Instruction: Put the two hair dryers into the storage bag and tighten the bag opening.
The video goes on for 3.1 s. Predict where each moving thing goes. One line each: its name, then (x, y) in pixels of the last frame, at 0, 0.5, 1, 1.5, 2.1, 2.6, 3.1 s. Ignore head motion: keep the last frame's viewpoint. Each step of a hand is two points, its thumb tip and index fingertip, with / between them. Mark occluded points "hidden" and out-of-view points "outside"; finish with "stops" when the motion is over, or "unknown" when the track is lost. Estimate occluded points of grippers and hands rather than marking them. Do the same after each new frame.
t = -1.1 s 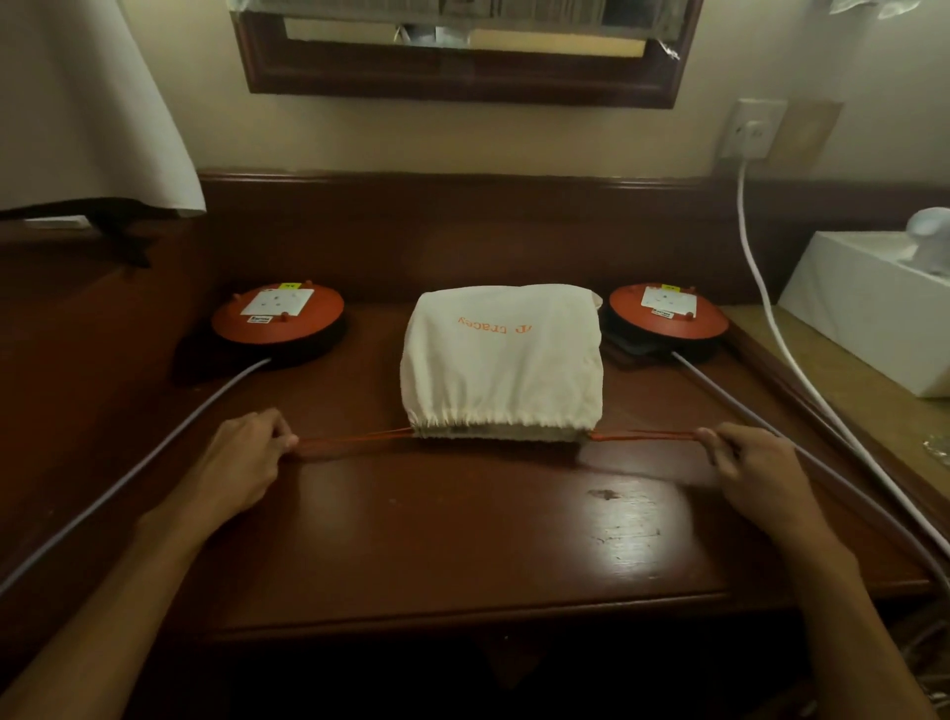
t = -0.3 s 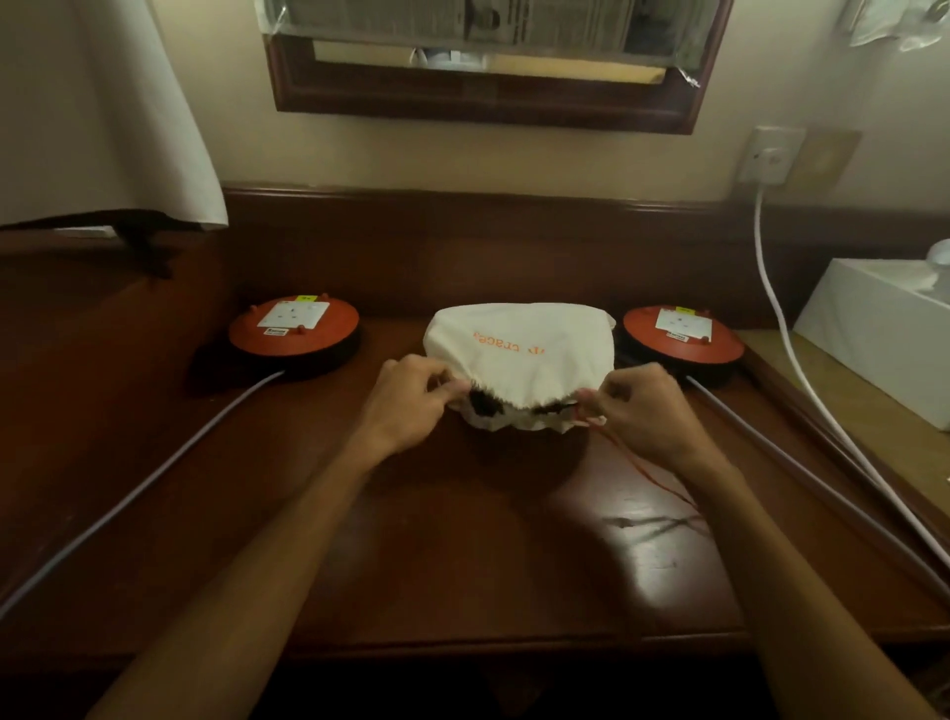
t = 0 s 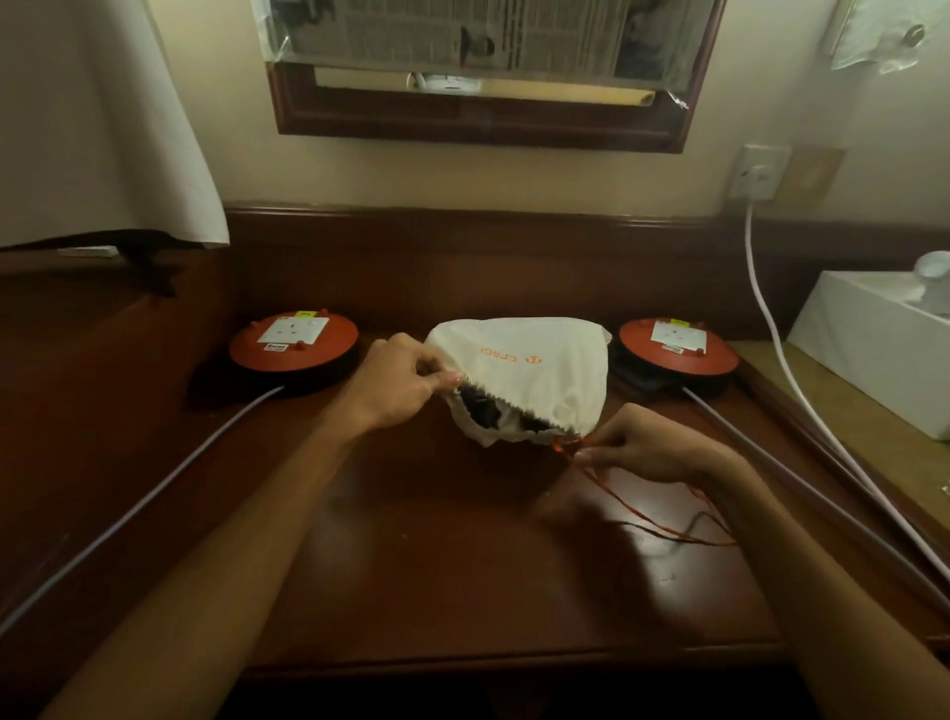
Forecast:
cream drawstring bag with orange cords: (522, 376) (515, 378) (522, 371) (519, 394) (521, 414) (519, 412) (517, 399)
left hand: (461, 374)/(459, 384) (443, 400)/(426, 425) (366, 384)/(351, 407) (357, 474)/(331, 498) (493, 349)/(494, 334) (499, 351)/(480, 338) (487, 374)/(471, 344)
right hand: (579, 456)/(596, 473) (577, 418)/(579, 451) (660, 416)/(659, 440) (730, 492)/(752, 523) (528, 350)/(517, 329) (536, 354)/(544, 327) (535, 395)/(560, 362)

